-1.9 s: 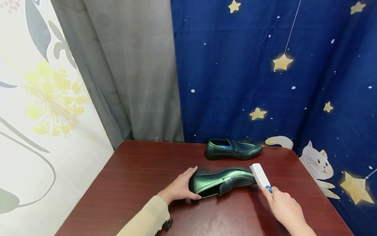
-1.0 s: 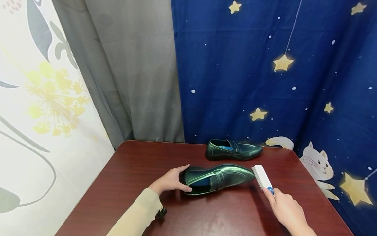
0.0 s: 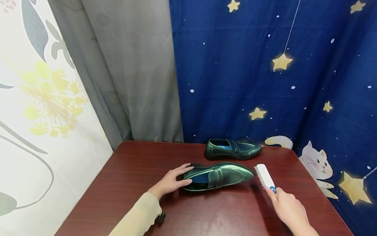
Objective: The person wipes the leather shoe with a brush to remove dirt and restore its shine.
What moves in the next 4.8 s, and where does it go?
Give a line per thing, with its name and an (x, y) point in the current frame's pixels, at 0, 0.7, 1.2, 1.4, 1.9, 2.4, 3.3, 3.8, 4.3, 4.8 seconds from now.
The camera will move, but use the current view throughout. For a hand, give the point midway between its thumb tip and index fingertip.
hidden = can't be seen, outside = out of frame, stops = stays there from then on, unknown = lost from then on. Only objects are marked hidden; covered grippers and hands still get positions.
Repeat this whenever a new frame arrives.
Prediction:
dark green leather loafer: (216, 177) (218, 170) (218, 168) (217, 168) (210, 167) (199, 166) (176, 159) (173, 156) stops
white and blue shoe brush: (267, 180) (270, 182) (266, 180) (264, 180) (260, 179) (255, 180) (255, 181) (256, 181) (258, 182) (250, 180)
left hand: (188, 175) (190, 167) (192, 170) (193, 167) (187, 164) (175, 162) (151, 157) (149, 154) (154, 148) (177, 148)
right hand: (268, 194) (272, 197) (268, 195) (266, 195) (262, 194) (257, 194) (258, 195) (259, 196) (260, 196) (253, 196)

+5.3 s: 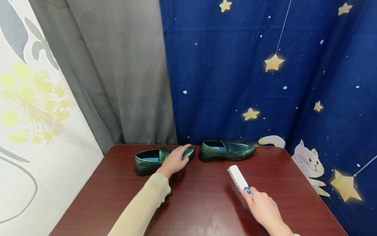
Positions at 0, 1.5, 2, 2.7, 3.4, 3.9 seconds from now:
dark green leather loafer: (227, 151) (227, 152) (224, 152) (220, 157) (223, 169) (224, 179)
white and blue shoe brush: (240, 180) (230, 181) (230, 182) (224, 184) (218, 187) (214, 189)
left hand: (187, 151) (202, 149) (204, 152) (199, 160) (194, 170) (192, 176)
right hand: (242, 195) (233, 195) (233, 196) (228, 199) (222, 203) (218, 204)

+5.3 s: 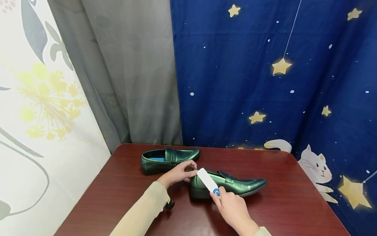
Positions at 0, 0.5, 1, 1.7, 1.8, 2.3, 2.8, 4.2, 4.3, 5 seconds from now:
white and blue shoe brush: (209, 183) (207, 180) (204, 179) (202, 179) (203, 180) (210, 180) (220, 180) (244, 181) (247, 181) (262, 181)
left hand: (194, 171) (194, 175) (195, 179) stops
right hand: (213, 197) (210, 193) (207, 192) (205, 193) (206, 193) (213, 194) (222, 195) (248, 196) (249, 196) (264, 196)

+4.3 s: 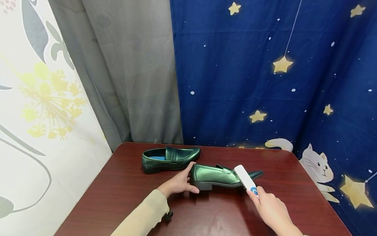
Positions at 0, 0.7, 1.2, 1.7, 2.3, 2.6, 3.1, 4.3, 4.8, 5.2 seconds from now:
white and blue shoe brush: (247, 180) (262, 180) (268, 179) (269, 178) (263, 180) (259, 180) (252, 182) (230, 180) (223, 180) (217, 180)
right hand: (249, 195) (264, 195) (270, 191) (271, 189) (265, 195) (260, 196) (253, 197) (231, 196) (224, 195) (219, 195)

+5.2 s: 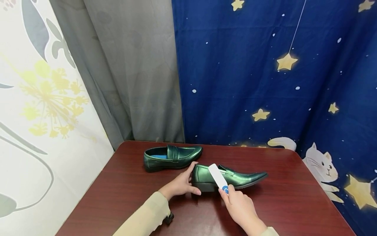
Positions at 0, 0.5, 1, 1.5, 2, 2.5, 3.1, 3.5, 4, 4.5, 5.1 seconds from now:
white and blue shoe brush: (219, 179) (212, 178) (205, 178) (202, 178) (201, 178) (203, 178) (207, 179) (212, 180) (218, 180) (224, 182) (230, 183)
right hand: (221, 194) (214, 193) (207, 192) (204, 192) (203, 192) (206, 193) (209, 194) (213, 195) (220, 196) (226, 197) (232, 199)

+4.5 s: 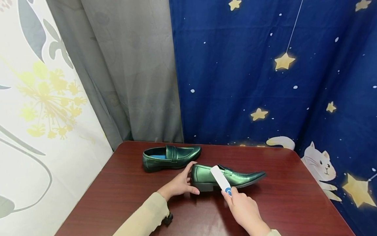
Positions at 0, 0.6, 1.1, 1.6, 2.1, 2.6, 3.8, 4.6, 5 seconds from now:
white and blue shoe brush: (222, 181) (228, 182) (231, 182) (233, 184) (237, 183) (244, 183) (252, 183) (261, 182) (265, 181)
right hand: (224, 197) (231, 198) (234, 198) (237, 199) (242, 199) (247, 201) (256, 201) (264, 197) (268, 196)

